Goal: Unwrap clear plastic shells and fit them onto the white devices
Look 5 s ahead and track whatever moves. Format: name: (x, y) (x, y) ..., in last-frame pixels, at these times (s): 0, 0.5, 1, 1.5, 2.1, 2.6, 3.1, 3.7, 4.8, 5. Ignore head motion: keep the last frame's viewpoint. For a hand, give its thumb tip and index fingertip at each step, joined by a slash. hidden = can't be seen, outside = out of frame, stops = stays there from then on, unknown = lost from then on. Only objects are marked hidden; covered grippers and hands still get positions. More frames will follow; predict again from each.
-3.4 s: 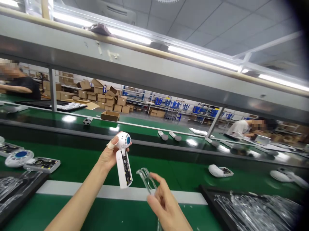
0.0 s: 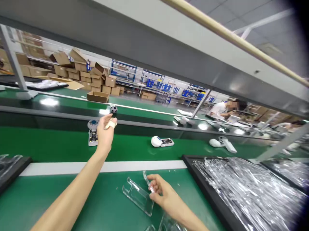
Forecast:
white handheld fan with blue center: (162, 142) (162, 142) (159, 138) (134, 145) (121, 126) hidden (116, 135) outside stops
white handheld fan with blue center: (216, 143) (216, 143) (216, 143) (216, 143) (216, 143) (216, 143) (216, 143) (216, 143) (159, 131) (137, 129)
clear plastic shell: (149, 184) (166, 174) (175, 167) hidden hidden hidden (121, 143) hidden outside outside
clear plastic shell: hidden hidden hidden hidden hidden hidden (138, 197) (159, 177) (163, 127) (147, 124)
left hand: (117, 118)/(113, 116) (147, 133)/(139, 132) (151, 137)/(145, 132) (133, 121)/(128, 123) (138, 126)/(139, 127) (150, 135)/(142, 129) (118, 129)/(114, 130) (126, 140)/(127, 145) (148, 145)/(142, 129) (145, 136)/(135, 119)
right hand: (152, 197)/(147, 180) (164, 175)/(159, 167) (164, 175)/(159, 162) (134, 151)/(136, 136) (139, 148)/(139, 130) (162, 129)/(152, 139) (133, 179)/(136, 169) (158, 175)/(154, 174) (158, 128)/(159, 131) (141, 122)/(140, 133)

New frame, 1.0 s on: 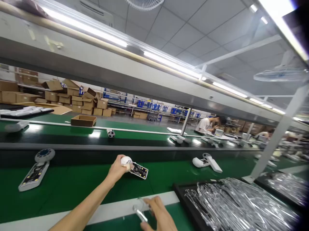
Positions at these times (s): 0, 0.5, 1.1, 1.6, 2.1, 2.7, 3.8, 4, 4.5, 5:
white handheld fan with blue center: (134, 167) (65, 196) hidden hidden (71, 173) hidden hidden hidden hidden hidden
white handheld fan with blue center: (199, 162) (199, 162) (199, 162) (199, 162) (199, 162) (199, 162) (134, 156) (77, 167) (27, 181) (24, 178)
clear plastic shell: (141, 211) hidden hidden hidden (74, 185) hidden hidden hidden hidden hidden
clear plastic shell: hidden hidden hidden hidden outside (138, 223) (144, 151) (118, 153) (88, 173) (78, 178)
left hand: (133, 164)/(127, 157) (104, 149)/(103, 151) (108, 156)/(114, 155) (116, 168)/(113, 158) (94, 158)/(91, 160) (102, 171)/(104, 178) (125, 176)/(121, 156) (118, 166)/(110, 146) (70, 141)/(88, 139) (62, 142)/(85, 136)
right hand: (147, 218)/(143, 197) (107, 188)/(111, 166) (113, 182)/(112, 159) (137, 155)/(128, 169) outside/(110, 214) (138, 219)/(135, 218) (140, 152)/(142, 155) (114, 150)/(115, 162) (92, 168)/(100, 155) (85, 177)/(98, 152)

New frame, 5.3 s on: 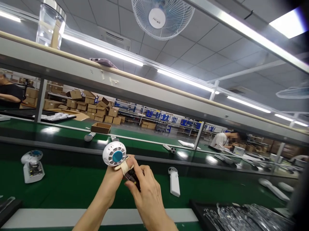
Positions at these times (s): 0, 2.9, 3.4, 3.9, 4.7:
white handheld fan with blue center: (122, 164) (66, 168) stops
white soccer-ball handheld fan: (174, 182) (114, 167) (110, 170) (125, 177) (133, 184)
clear plastic shell: (132, 178) (69, 173) stops
clear plastic shell: hidden (132, 224) outside outside (135, 200)
left hand: (133, 158)/(131, 156) (100, 140)/(116, 140) (102, 138)/(114, 139) (121, 149)/(130, 147) (131, 159)/(133, 147)
right hand: (133, 176)/(133, 157) (141, 219)/(139, 224) unknown

